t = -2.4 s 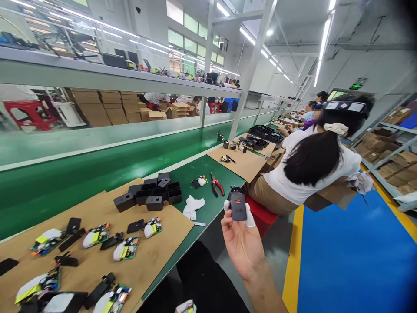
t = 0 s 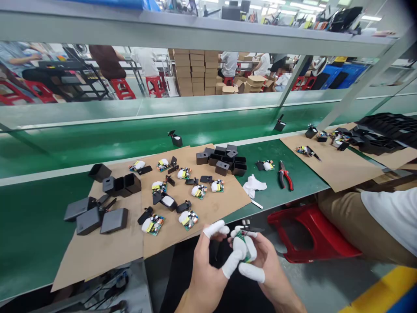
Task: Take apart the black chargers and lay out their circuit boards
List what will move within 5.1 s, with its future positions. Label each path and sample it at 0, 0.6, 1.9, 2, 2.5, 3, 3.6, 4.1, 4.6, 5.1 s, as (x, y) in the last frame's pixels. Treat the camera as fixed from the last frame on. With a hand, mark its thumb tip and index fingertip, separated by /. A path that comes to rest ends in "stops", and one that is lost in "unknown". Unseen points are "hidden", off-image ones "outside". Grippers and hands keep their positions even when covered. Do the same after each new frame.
green circuit board with black plug lid: (243, 246) (274, 236) (260, 307) (257, 312) outside (233, 307) (229, 302) (226, 288) (251, 294) (227, 299)
black charger casing: (222, 168) (219, 166) (206, 279) (213, 277) (222, 277) (221, 278) (221, 277) (222, 274) (220, 272) (220, 279)
left hand: (233, 245)/(225, 226) (228, 168)/(215, 155) (184, 258)/(209, 270) (189, 258)/(214, 268) (204, 254)/(219, 278) (206, 254)/(225, 273) (208, 255)/(225, 276) (210, 251)/(229, 270) (202, 256)/(222, 264) (204, 261)/(225, 258)
right hand: (242, 267)/(241, 231) (274, 242)/(269, 223) outside/(260, 264) outside/(252, 271) outside/(240, 278) outside/(230, 287) outside/(227, 283) outside/(220, 268) outside/(245, 261) outside/(227, 278)

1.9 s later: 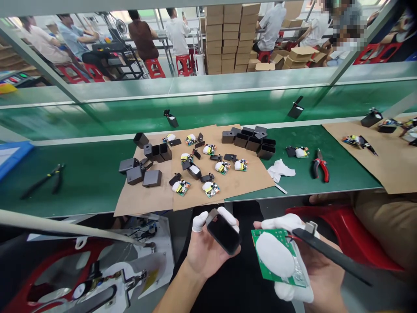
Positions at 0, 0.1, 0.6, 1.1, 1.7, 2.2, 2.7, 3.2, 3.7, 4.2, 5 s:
green circuit board with black plug lid: (277, 256) (274, 258) (259, 255) (251, 249) (247, 245) (244, 238) (269, 245) (246, 243) (242, 242) (241, 242) (235, 237)
black charger casing: (223, 232) (229, 233) (237, 236) (236, 237) (236, 236) (236, 234) (235, 232) (235, 238) stops
left hand: (208, 209)/(228, 224) (212, 211)/(233, 224) (223, 213)/(236, 234) (226, 213)/(241, 231) (228, 214)/(241, 234) (229, 213)/(245, 231) (223, 212)/(239, 225) (224, 218)/(242, 222) (224, 218)/(242, 226) (224, 218)/(241, 226) (225, 216)/(244, 228)
right hand: (275, 302)/(281, 226) (271, 301)/(273, 228) (259, 279)/(262, 228) (250, 268)/(252, 232) (247, 265)/(248, 230) (242, 262)/(241, 221) (261, 271)/(267, 220) (245, 266)/(249, 226) (242, 263)/(243, 225) (242, 262)/(242, 226) (234, 264)/(237, 217)

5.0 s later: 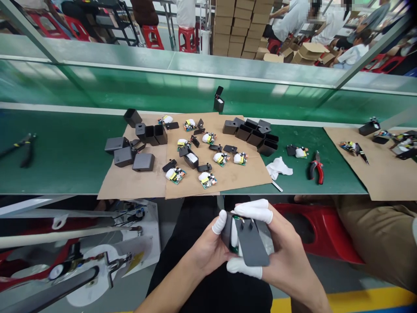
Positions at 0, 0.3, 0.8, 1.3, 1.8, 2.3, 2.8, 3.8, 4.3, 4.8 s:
green circuit board with black plug lid: (235, 235) (232, 228) (229, 223) (225, 225) (232, 229) (227, 238) (224, 237) (223, 230) (225, 221) (228, 218)
black charger casing: (228, 231) (232, 227) (224, 225) (212, 223) (209, 224) (213, 231) (213, 231) (222, 232) (225, 224) (228, 223)
left hand: (224, 210)/(241, 224) (224, 206)/(246, 224) (222, 207)/(236, 213) (209, 209)/(226, 205) (196, 208)/(215, 206) (204, 218)/(221, 211) (204, 218)/(221, 208) (209, 209)/(228, 217) (230, 253)/(225, 215) (234, 251)/(224, 212)
right hand: (230, 262)/(239, 214) (231, 248)/(245, 205) (234, 231)/(236, 206) (223, 242)/(225, 203) (242, 258)/(236, 201) (226, 275)/(229, 216) (222, 274)/(226, 219) (217, 260)/(231, 197) (225, 237)/(240, 206) (231, 235)/(243, 204)

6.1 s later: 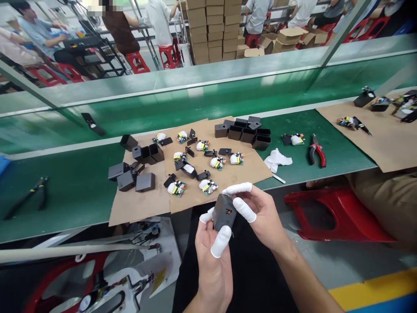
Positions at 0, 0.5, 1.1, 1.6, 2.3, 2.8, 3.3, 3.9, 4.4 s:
black charger casing: (223, 213) (237, 184) (247, 171) (241, 173) (263, 170) (248, 171) (249, 170) (251, 171) (256, 175)
left hand: (224, 225)/(215, 211) (231, 192)/(239, 180) (240, 222)/(239, 218) (236, 218)/(234, 215) stops
right hand: (233, 199)/(228, 192) (239, 188)/(241, 169) (246, 180)/(243, 173) (241, 181)/(240, 176) (277, 171)/(276, 165) (250, 179)/(249, 171) (247, 177)/(250, 168) (249, 177)/(256, 167) (264, 174)/(260, 168)

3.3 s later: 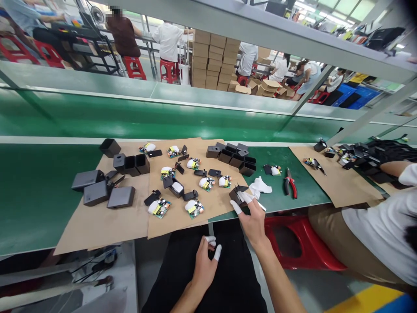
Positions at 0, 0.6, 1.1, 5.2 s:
black charger casing: (238, 196) (239, 197) (246, 203) (200, 118)
green circuit board with black plug lid: (274, 170) (274, 170) (274, 170) (287, 169)
black charger casing: (220, 147) (220, 147) (220, 147) (236, 208)
left hand: (218, 245)/(216, 241) (219, 245)/(216, 240) (218, 245)/(217, 241) (249, 209)/(243, 187)
right hand: (236, 203)/(239, 193) (237, 203)/(245, 194) (254, 203)/(249, 195) (294, 165)/(276, 163)

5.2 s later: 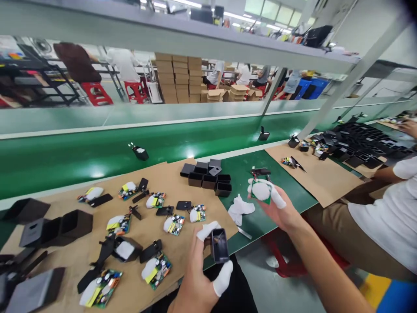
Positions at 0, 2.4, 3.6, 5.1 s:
green circuit board with black plug lid: (261, 190) (214, 241) (213, 240) (229, 290)
black charger casing: (220, 245) (204, 242) (203, 242) (217, 308)
left hand: (225, 262)/(214, 229) (216, 256)/(201, 236) (215, 254)/(202, 234) outside/(207, 278)
right hand: (266, 188)/(248, 184) (214, 257)/(219, 224) (215, 256)/(217, 226) outside/(227, 278)

